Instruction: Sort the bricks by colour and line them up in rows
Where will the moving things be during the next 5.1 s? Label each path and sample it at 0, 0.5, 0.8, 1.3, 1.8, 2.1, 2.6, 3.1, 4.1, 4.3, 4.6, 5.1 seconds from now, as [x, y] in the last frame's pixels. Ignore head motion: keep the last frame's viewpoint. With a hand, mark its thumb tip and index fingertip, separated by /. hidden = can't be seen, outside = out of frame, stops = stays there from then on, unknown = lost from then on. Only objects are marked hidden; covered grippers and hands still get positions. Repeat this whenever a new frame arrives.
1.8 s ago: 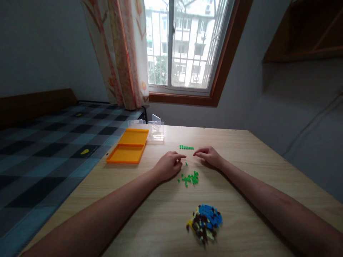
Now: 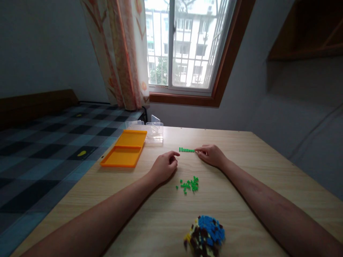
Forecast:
small green brick: hidden hidden hidden [182, 181] [182, 181] [182, 181] [184, 182] [182, 181] [179, 172] [180, 170] [179, 171] [186, 167]
left hand: [176, 161]/[180, 158] [176, 162]/[181, 158] [176, 162]/[181, 158] [180, 166]/[183, 167] [182, 178]/[181, 176] [181, 178]/[181, 175] [185, 184]/[183, 176] [181, 186]/[184, 176] [176, 174]/[180, 173] [178, 171]/[180, 171] [179, 161]/[179, 162] [176, 154]/[175, 157]
right hand: [199, 152]/[195, 152] [199, 153]/[195, 152] [199, 153]/[195, 153] [199, 156]/[198, 159] [194, 175]/[206, 176] [191, 176]/[204, 176] [186, 180]/[200, 180] [185, 174]/[200, 179] [192, 160]/[202, 166] [193, 161]/[196, 166] [187, 167]/[185, 167] [188, 167]/[185, 169]

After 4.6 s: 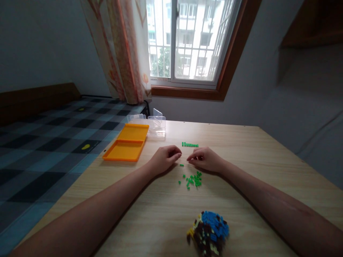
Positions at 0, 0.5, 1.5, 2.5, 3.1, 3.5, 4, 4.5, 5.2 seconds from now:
small green brick: [182, 166] [188, 162] [200, 146] stops
left hand: [181, 156]/[181, 157] [178, 149]/[178, 152] [178, 150]/[178, 153] [179, 150]/[178, 153] [179, 151]/[178, 153] [179, 152]/[179, 155] [185, 172]/[182, 170] [185, 174]/[177, 171] [183, 168]/[175, 168]
right hand: [189, 161]/[187, 162] [191, 162]/[187, 164] [203, 148]/[200, 149] [202, 146]/[199, 148] [203, 146]/[199, 146] [202, 147]/[199, 147] [199, 162]/[199, 164] [192, 174]/[199, 169] [190, 170]/[197, 168]

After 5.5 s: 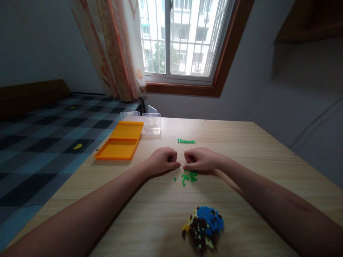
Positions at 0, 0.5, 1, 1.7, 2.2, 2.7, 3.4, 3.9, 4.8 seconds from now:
small green brick: hidden hidden hidden [197, 170] [195, 169] [188, 161] stops
right hand: [184, 169]/[192, 164] [193, 166]/[198, 162] [194, 170]/[198, 166] [199, 175]/[196, 172] [197, 172]/[196, 171] [188, 162]/[187, 163] [197, 178]/[183, 159] [201, 170]/[187, 155] [191, 152]/[196, 152]

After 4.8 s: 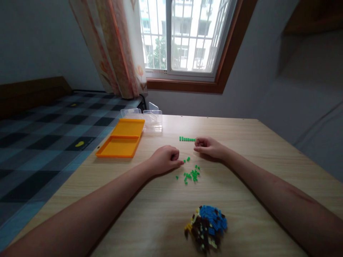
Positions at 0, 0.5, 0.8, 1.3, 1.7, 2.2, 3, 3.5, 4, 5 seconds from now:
left hand: [182, 163]/[172, 162] [181, 161]/[170, 161] [182, 160]/[169, 160] [179, 172]/[168, 165] [177, 175]/[169, 167] [187, 173]/[175, 172] [187, 178]/[174, 173] [189, 175]/[175, 173] [186, 168]/[172, 169] [178, 154]/[176, 156]
right hand: [193, 150]/[198, 150] [207, 140]/[215, 141] [202, 137]/[210, 140] [196, 151]/[197, 156] [200, 164]/[194, 167] [205, 173]/[195, 179] [204, 164]/[195, 168] [205, 163]/[197, 168] [205, 164]/[197, 169] [202, 161]/[190, 160]

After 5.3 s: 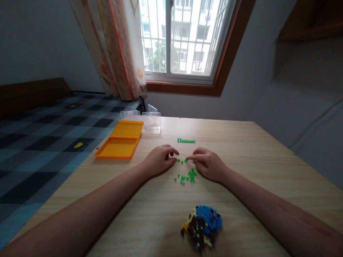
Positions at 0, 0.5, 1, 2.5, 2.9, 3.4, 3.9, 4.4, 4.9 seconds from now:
small green brick: [186, 159] [191, 161] [192, 160] [203, 147] [200, 143] [197, 142] stops
left hand: [176, 160]/[179, 157] [179, 164]/[180, 165] [176, 163]/[180, 162] [172, 159]/[179, 157] stops
right hand: [196, 162]/[186, 161] [195, 163]/[191, 164] [198, 160]/[192, 160] [203, 148]/[202, 149] [203, 142]/[199, 143] [200, 144]/[196, 144] stops

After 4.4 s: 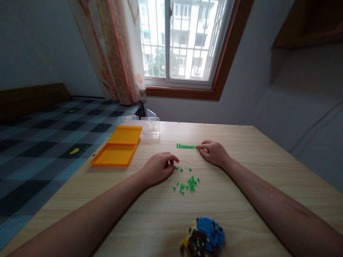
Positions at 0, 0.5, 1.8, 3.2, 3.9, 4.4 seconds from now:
small green brick: [190, 170] [190, 170] [192, 165] [199, 148] stops
right hand: [200, 149]/[196, 149] [200, 149]/[195, 149] [195, 166]/[192, 168] [201, 148]/[198, 149] stops

